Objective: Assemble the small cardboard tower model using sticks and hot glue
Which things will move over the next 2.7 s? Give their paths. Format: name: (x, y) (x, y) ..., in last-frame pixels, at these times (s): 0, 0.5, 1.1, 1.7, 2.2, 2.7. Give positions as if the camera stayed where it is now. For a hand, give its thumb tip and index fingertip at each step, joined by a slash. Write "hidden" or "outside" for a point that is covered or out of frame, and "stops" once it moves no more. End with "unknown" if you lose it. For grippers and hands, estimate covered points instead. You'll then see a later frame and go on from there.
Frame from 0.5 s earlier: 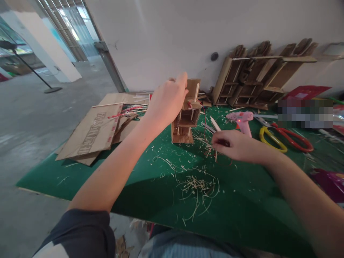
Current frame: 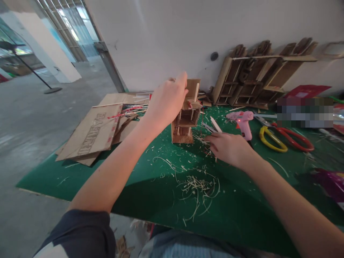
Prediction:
short pale wooden stick: (200, 141) (190, 131) hidden hidden (189, 132) (189, 132)
right hand: (211, 141)/(207, 141) (193, 133)/(190, 133) (203, 140)/(201, 140) (190, 147)/(193, 153) (191, 134)/(189, 138) (194, 137)/(188, 136)

